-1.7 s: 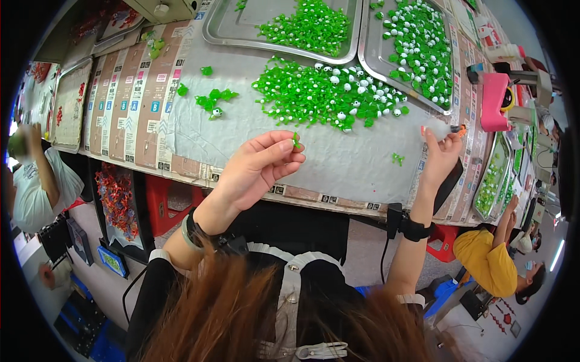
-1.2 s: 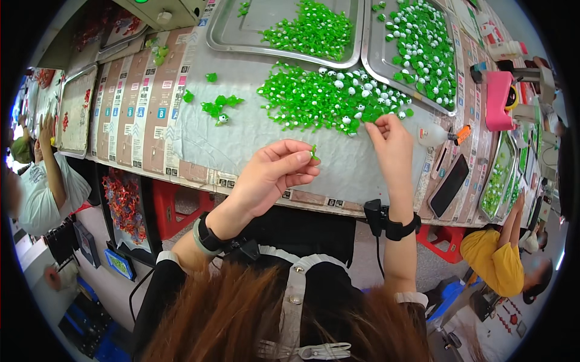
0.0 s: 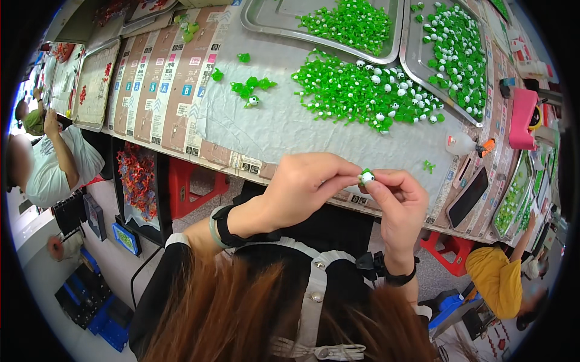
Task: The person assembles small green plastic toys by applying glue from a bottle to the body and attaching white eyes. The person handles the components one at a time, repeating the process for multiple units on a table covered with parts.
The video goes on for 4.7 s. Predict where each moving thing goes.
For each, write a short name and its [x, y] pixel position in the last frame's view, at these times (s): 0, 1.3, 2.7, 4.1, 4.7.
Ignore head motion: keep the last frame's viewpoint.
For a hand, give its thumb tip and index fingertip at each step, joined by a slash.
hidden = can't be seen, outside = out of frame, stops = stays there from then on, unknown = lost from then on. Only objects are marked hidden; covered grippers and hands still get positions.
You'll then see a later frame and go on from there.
translucent glue bottle: [461, 144] [461, 144] [461, 144] [464, 139] [422, 176]
green toy body: [361, 179] [366, 181] [375, 190] [258, 111] [258, 111]
green and white toy head: [366, 176] [371, 179] [381, 186] [258, 104] [258, 104]
left hand: [349, 179]/[354, 170] [360, 180]/[366, 178] [362, 192]/[373, 181] [321, 117]/[323, 112] [330, 143]/[344, 136]
right hand: [372, 185]/[374, 176] [380, 177]/[378, 177] [383, 194]/[388, 186] [454, 142]/[467, 135] [417, 191]/[430, 167]

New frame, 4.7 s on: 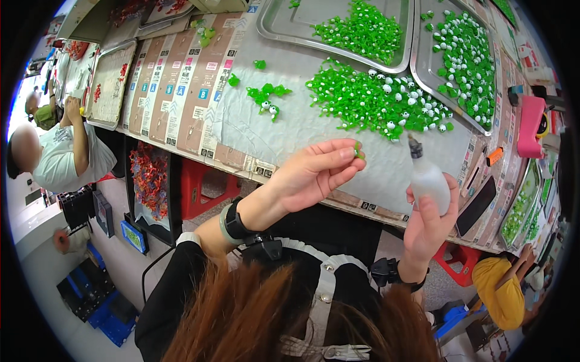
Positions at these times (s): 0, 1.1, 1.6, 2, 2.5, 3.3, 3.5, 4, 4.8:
translucent glue bottle: [429, 183] [427, 211] [423, 209] [423, 206] [471, 154] stops
green toy body: [357, 151] [357, 162] [357, 161] [357, 161] [353, 146] [368, 167] [369, 175] [369, 188] [372, 185]
green and white toy head: hidden hidden hidden hidden hidden [392, 181] [385, 176] [376, 185] [381, 187]
left hand: [342, 150]/[356, 143] [346, 157]/[353, 152] [346, 160]/[350, 150] [345, 157]/[351, 150] [335, 144]/[342, 139] [357, 169]/[364, 160] [358, 177]/[364, 168] [359, 187]/[364, 180] [367, 190]/[378, 178]
right hand: [424, 198]/[438, 175] [413, 230]/[447, 208] [410, 224]/[440, 206] [425, 218]/[447, 201] [469, 155]/[487, 157] [398, 188]/[394, 172] [390, 183]/[388, 167] [382, 191]/[384, 186] [389, 187]/[391, 184]

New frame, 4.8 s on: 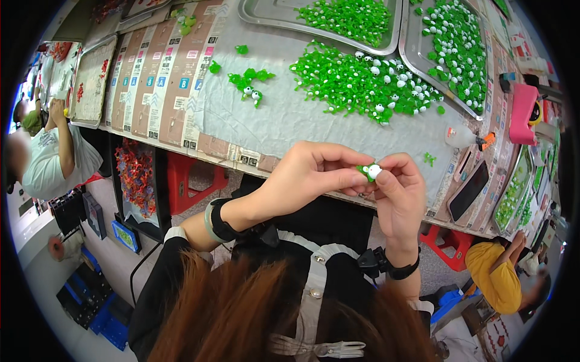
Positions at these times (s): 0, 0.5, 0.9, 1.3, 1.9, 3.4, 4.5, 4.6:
translucent glue bottle: [460, 137] [460, 137] [460, 137] [460, 137] [460, 137] [438, 172] [422, 195] [421, 196]
green toy body: [363, 170] [367, 172] [371, 178] [368, 166] [370, 167] [263, 93] stops
green and white toy head: [373, 172] [374, 171] [379, 178] [378, 165] [377, 165] [271, 91] stops
left hand: [357, 175]/[369, 163] [363, 173]/[369, 168] [367, 181]/[373, 171] [360, 176]/[365, 162] [357, 169]/[362, 163] [333, 132]/[342, 127] [334, 136]/[342, 133] [334, 137]/[343, 132]
right hand: [381, 172]/[383, 169] [383, 168]/[384, 171] [383, 179]/[388, 178] [382, 176]/[389, 163] [390, 168]/[383, 162] [436, 184]/[443, 155] [405, 213]/[441, 191] [405, 212]/[440, 191]

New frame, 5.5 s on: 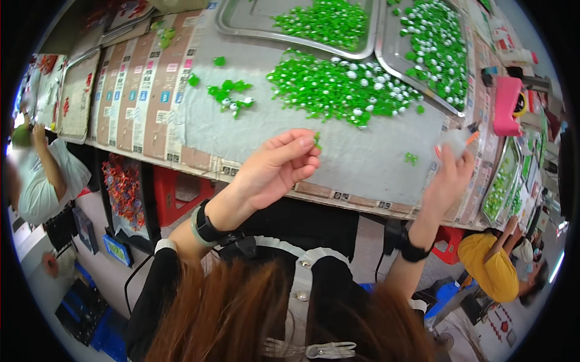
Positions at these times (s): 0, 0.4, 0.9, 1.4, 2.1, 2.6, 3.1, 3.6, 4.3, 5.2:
translucent glue bottle: [453, 145] [446, 135] stops
green toy body: [317, 140] [319, 135] [301, 134] [300, 129] [315, 139] [339, 157] [341, 169] [346, 183] [347, 175] [353, 184]
green and white toy head: hidden hidden hidden [356, 124] [358, 131] [359, 159] [348, 168] [353, 180] [356, 174] [362, 180]
left hand: [304, 139]/[314, 137] [303, 137]/[311, 135] [293, 130]/[298, 127] [287, 131]/[292, 126] [303, 139]/[310, 136] [327, 157]/[334, 151] [331, 173]/[332, 165] [334, 182]/[345, 169] [342, 179]/[350, 167] [344, 189]/[350, 175]
right hand: [451, 147]/[462, 144] [432, 149]/[445, 143] [363, 136]/[368, 128] [358, 147]/[361, 129] [360, 135]/[360, 121] [366, 165]/[366, 148] [354, 176]/[356, 166] [356, 188]/[361, 179] [363, 175]/[365, 171] [367, 186]/[371, 178]

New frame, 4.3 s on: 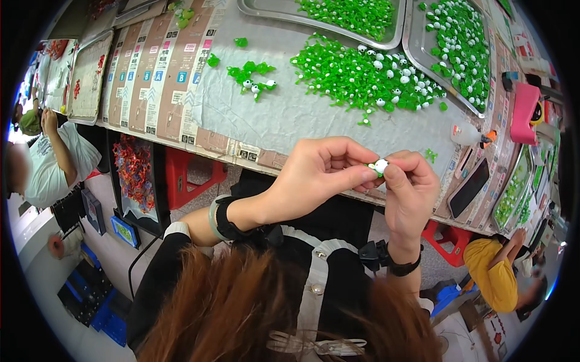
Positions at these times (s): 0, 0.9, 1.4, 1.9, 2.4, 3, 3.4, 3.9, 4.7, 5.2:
translucent glue bottle: [465, 134] [465, 134] [465, 134] [465, 134] [465, 134] [468, 135] [470, 156] [398, 161] [427, 187] [423, 185]
green toy body: [372, 167] [379, 177] [377, 177] [376, 166] [350, 153] [266, 91] stops
green and white toy head: [382, 167] [388, 173] [384, 173] [386, 167] [358, 151] [275, 94] stops
green toy body: [365, 120] [365, 120] [365, 120] [365, 120] [365, 120] [359, 130] [354, 137] [354, 138] [354, 129] [354, 133]
left hand: [367, 171]/[375, 159] [368, 182]/[376, 168] [363, 181]/[372, 170] [369, 172]/[371, 161] [339, 152]/[340, 148] [365, 128]/[365, 119] [352, 145]/[361, 134] [355, 146]/[361, 133] [337, 129]/[349, 129] [336, 130]/[348, 132]
right hand: [388, 169]/[390, 164] [391, 181]/[397, 173] [386, 180]/[391, 176] [399, 159]/[390, 159] [392, 163]/[391, 144] [458, 133]/[474, 128] [470, 153]/[475, 136] [395, 169]/[390, 141] [405, 208]/[450, 186] [403, 199]/[444, 181]

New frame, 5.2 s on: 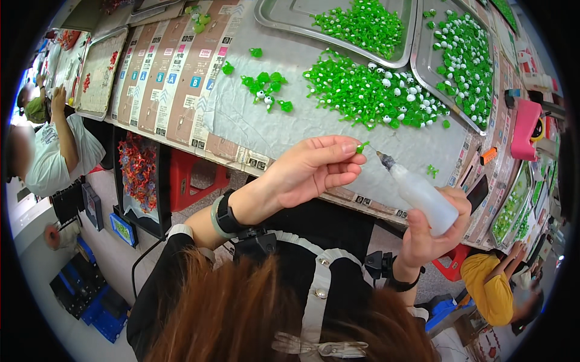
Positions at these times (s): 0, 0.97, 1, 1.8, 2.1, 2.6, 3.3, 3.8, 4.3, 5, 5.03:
translucent glue bottle: [423, 199] [429, 199] [437, 199] [469, 153] stops
green toy body: [362, 148] [361, 150] [362, 149] [359, 144] [358, 151] [367, 166] [367, 183] [375, 185] [374, 177] stops
green and white toy head: hidden hidden hidden hidden [423, 141] [384, 171] [372, 182] [380, 186] [382, 179] stops
left hand: [345, 145]/[356, 147] [349, 148]/[356, 139] [349, 148]/[356, 139] [345, 143]/[354, 141] [346, 147]/[353, 145] [356, 165]/[361, 158] [357, 182]/[358, 175] [364, 186]/[375, 177] [370, 180]/[378, 172] [368, 186]/[376, 175] [368, 187]/[375, 175]
right hand: [405, 212]/[443, 196] [430, 212]/[450, 195] [438, 212]/[454, 195] [429, 130]/[428, 122] [419, 144]/[422, 135] [390, 177]/[391, 161] [377, 191]/[377, 181] [381, 194]/[384, 183] [390, 182]/[388, 176] [391, 184]/[390, 181] [391, 184]/[390, 181]

